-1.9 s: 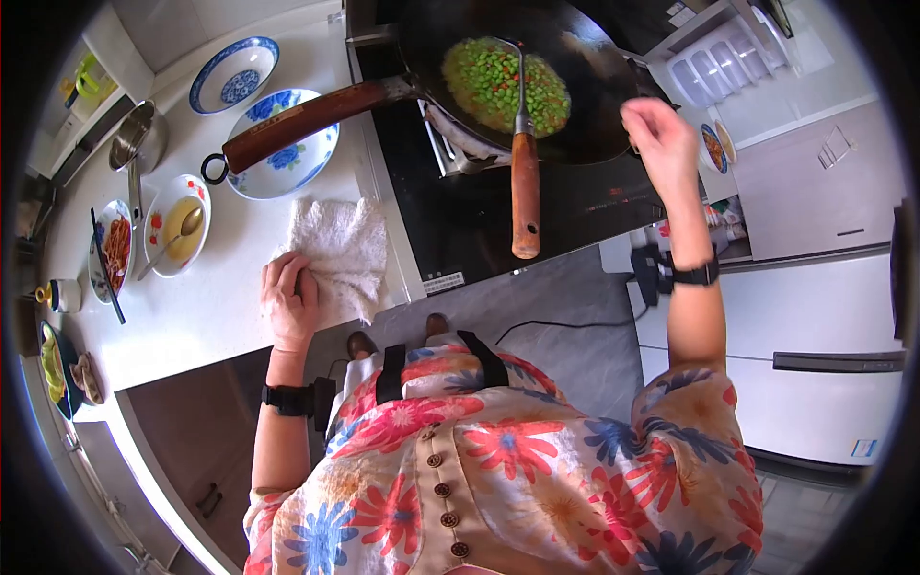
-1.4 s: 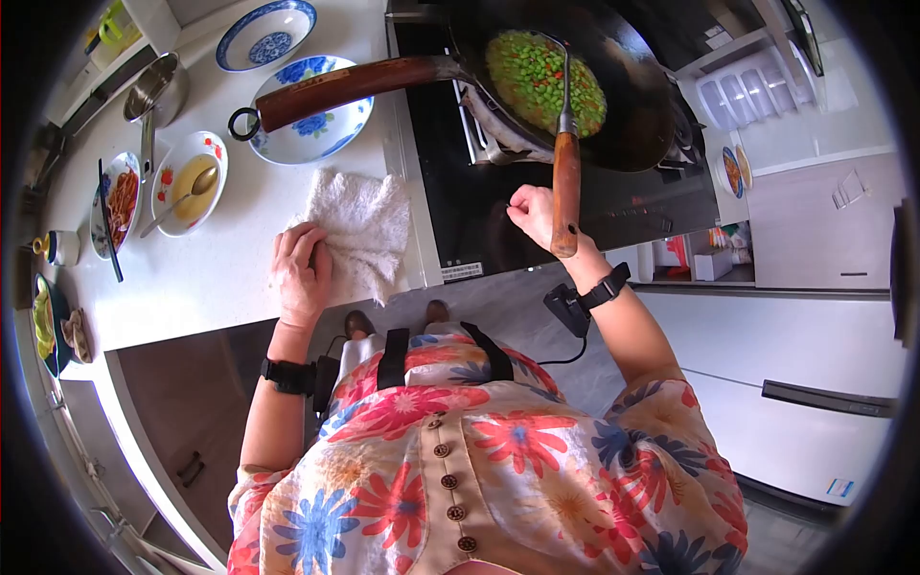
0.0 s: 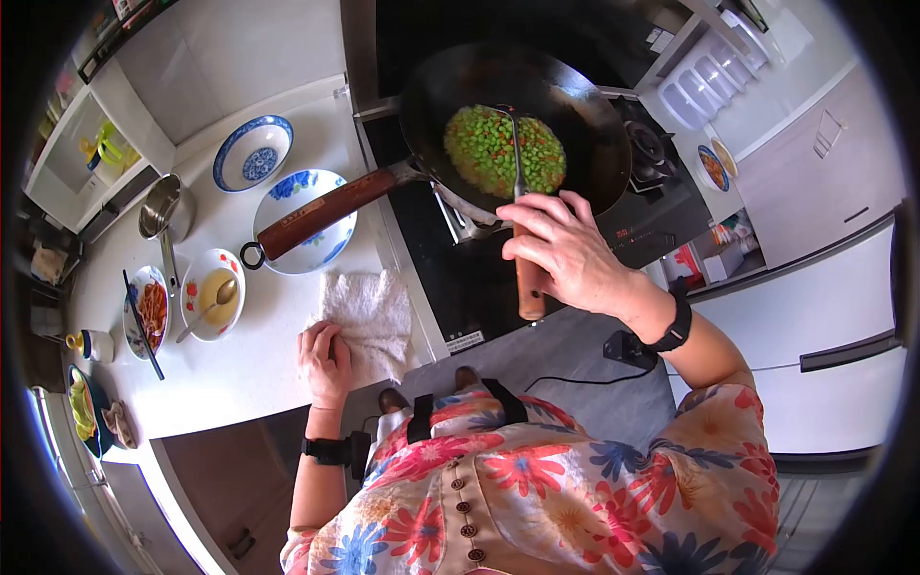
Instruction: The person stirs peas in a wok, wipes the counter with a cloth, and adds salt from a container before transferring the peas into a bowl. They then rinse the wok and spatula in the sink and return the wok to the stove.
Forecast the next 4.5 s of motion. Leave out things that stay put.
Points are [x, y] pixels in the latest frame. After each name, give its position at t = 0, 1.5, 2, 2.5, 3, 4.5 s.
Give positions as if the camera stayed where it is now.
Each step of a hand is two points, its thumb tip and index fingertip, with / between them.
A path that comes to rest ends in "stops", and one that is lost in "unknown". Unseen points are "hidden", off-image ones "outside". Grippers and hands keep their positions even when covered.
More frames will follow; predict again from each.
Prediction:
metal spatula with wooden handle: [522, 208] [644, 138] [630, 131] [674, 133] [604, 106] [613, 69]
left hand: [336, 339]/[337, 331] [333, 338]/[337, 329] [308, 338]/[313, 325] stops
right hand: [535, 269]/[519, 256] [701, 122]/[691, 119] [712, 137]/[703, 128] [733, 100]/[725, 101] [663, 103]/[656, 98] [662, 61]/[656, 55]

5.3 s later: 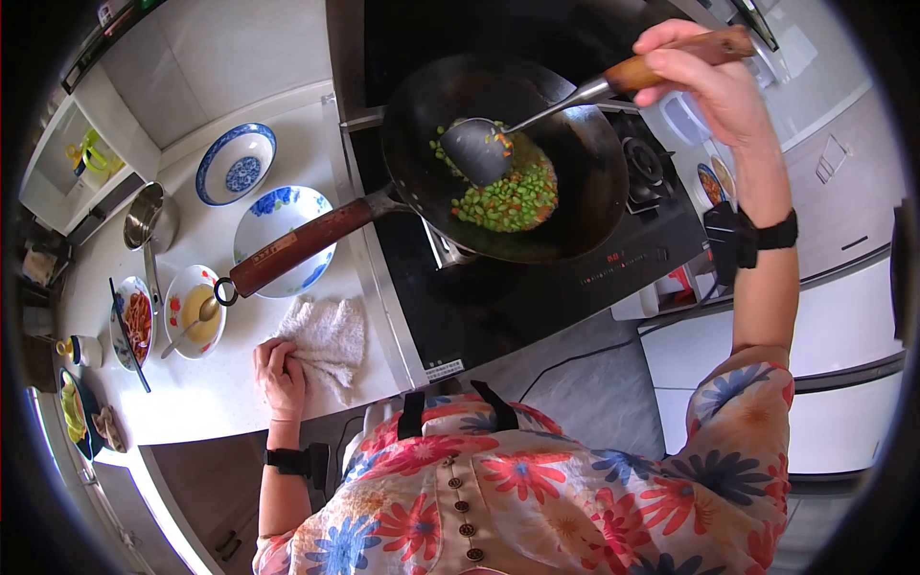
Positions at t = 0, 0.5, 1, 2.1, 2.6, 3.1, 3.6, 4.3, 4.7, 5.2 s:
metal spatula with wooden handle: [589, 93] [643, 142] [682, 138] [590, 93] [585, 80] [620, 143] [654, 162] [633, 191] [641, 200] [648, 215]
white cleaning cloth: [325, 341] [325, 341] [325, 341] [325, 341] [325, 341] [325, 341] [303, 335] [310, 333] [292, 348] [292, 348]
green peas with red pepper bits: [505, 190] [495, 160] [499, 166] [487, 182] [502, 185] [513, 182] [498, 180] stops
right hand: [658, 56]/[642, 48] [737, 133]/[718, 111] [735, 85]/[729, 94] [650, 94]/[640, 86] [668, 36]/[648, 32] [704, 128]/[690, 112] [737, 170]/[728, 159] [710, 201]/[698, 195] [725, 218]/[713, 211] [730, 232]/[718, 223]

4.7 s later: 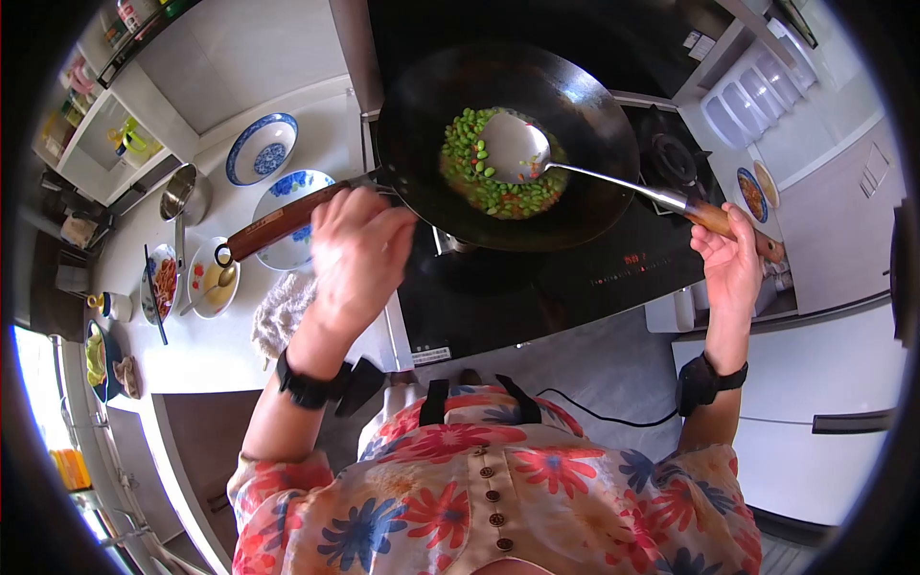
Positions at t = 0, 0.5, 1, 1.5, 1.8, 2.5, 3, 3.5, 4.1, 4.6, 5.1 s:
metal spatula with wooden handle: [640, 188] [644, 204] [649, 203] [641, 194] [626, 185] [621, 171] [681, 155] [586, 108] [561, 82] [572, 97] [612, 140]
white cleaning cloth: [283, 313] [283, 313] [283, 313] [283, 313] [283, 313] [254, 315] stops
left hand: [404, 228]/[406, 219] [469, 183]/[474, 180] [481, 176]/[475, 166] outside [358, 349]/[357, 326] [262, 328]/[257, 320] [261, 327]/[257, 319] [261, 329]/[256, 321] [266, 325]/[255, 306] [225, 245]/[237, 227] [213, 216]/[224, 210]
right hand: [738, 212]/[726, 204] [743, 229]/[729, 218] [747, 232]/[734, 220] [738, 220]/[725, 211] [717, 207]/[709, 196] [727, 202]/[727, 190] [761, 116]/[757, 118] [657, 105]/[655, 102] [628, 39]/[626, 41] [669, 61]/[658, 63] [709, 117]/[699, 116]

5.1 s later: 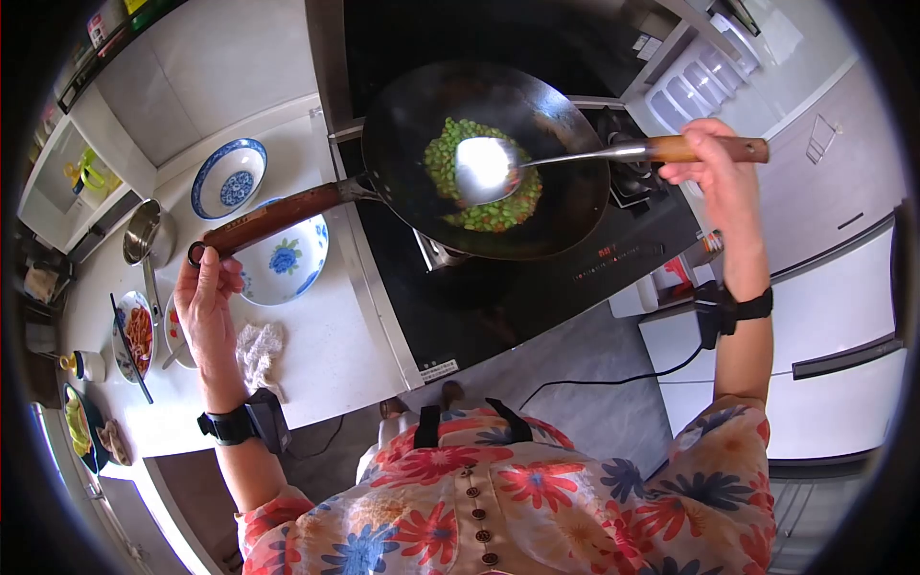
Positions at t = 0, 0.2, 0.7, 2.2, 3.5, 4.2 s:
metal spatula with wooden handle: [611, 152] [674, 141] [605, 103] [668, 156] [571, 136] [585, 125]
white cleaning cloth: [260, 356] [260, 356] [260, 356] [256, 364] [256, 369] [251, 373]
green peas with red pepper bits: [482, 180] [474, 173] [457, 176] [503, 193] [498, 231] [495, 235]
left hand: [204, 252]/[214, 245] [206, 255]/[216, 240] [217, 269]/[222, 252] [260, 348]/[252, 337] [247, 358]/[251, 352] [253, 358]/[253, 352]
right hand: [694, 131]/[682, 129] [742, 114]/[732, 112] [666, 100]/[661, 96] [748, 135]/[735, 134] [635, 148]/[627, 135] [683, 89]/[663, 79]

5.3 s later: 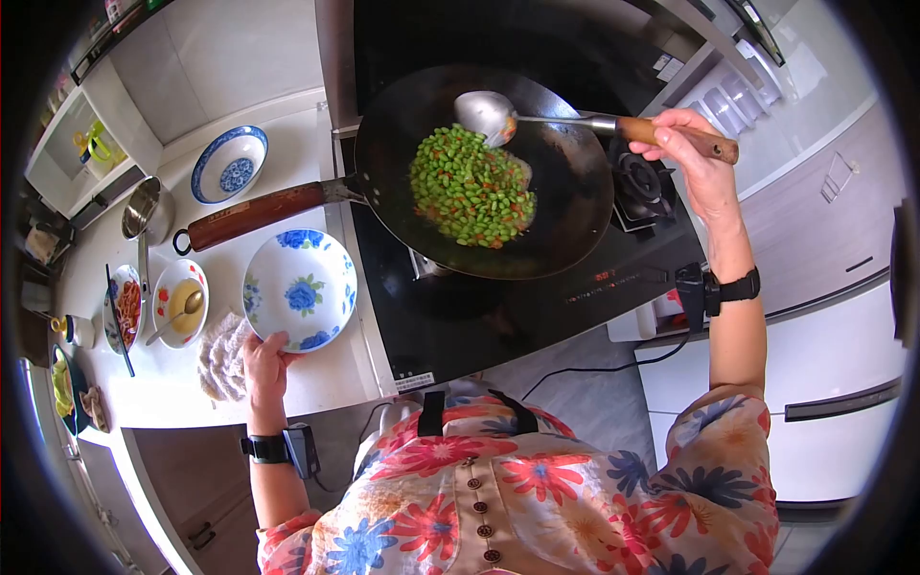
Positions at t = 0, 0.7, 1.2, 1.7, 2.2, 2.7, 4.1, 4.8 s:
metal spatula with wooden handle: [597, 124] [583, 192] [600, 198] [633, 158] [677, 147] [622, 191] [623, 114] [656, 112]
white bowl with blue flowers: [300, 290] [300, 331] [352, 218] [420, 154] [424, 148] [310, 172] [430, 172] [346, 295]
green peas with red pepper bits: [471, 185] [454, 179] [472, 161] [467, 110] [422, 158] [311, 179] [441, 175] [354, 294]
left hand: [280, 333]/[285, 320] [256, 374]/[258, 337] [279, 250]/[304, 234] [374, 168]/[387, 177] [377, 178]/[390, 175] [221, 228]/[243, 221] [383, 210]/[395, 200] [296, 342]/[298, 311]
right hand: [663, 129]/[657, 122] [661, 190]/[645, 187] [689, 216]/[674, 211] [754, 199]/[736, 184] [774, 191]/[761, 176] [706, 152]/[691, 160] [686, 137]/[683, 125] [721, 78]/[710, 75]

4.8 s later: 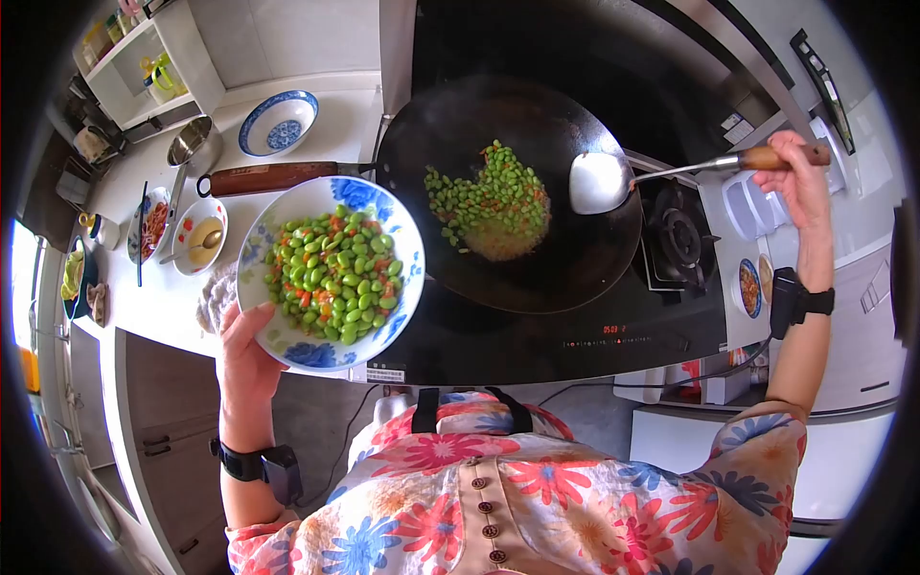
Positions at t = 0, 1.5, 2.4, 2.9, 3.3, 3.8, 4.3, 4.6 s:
metal spatula with wooden handle: [701, 167] [639, 141] [600, 138] [560, 100] [604, 157] [667, 187] [599, 189] [634, 153]
white bowl with blue flowers: [331, 273] [370, 214] [315, 297] [326, 303] [327, 305] [325, 302] [339, 273] [367, 229]
green peas with red pepper bits: [333, 275] [373, 214] [319, 293] [329, 301] [333, 303] [329, 299] [342, 272] [372, 230]
left hand: [266, 300]/[280, 274] [287, 234]/[316, 221] [246, 322]/[260, 295] [258, 325]/[271, 299] [257, 324]/[272, 298] [253, 323]/[268, 298] [259, 293]/[279, 266] [288, 240]/[319, 237]
right hand: [779, 143]/[768, 138] [710, 166]/[706, 152] [737, 150]/[722, 128] [675, 30]/[648, 24] [721, 99]/[700, 85] [750, 166]/[742, 162] [709, 210]/[694, 205] [797, 213]/[783, 197]

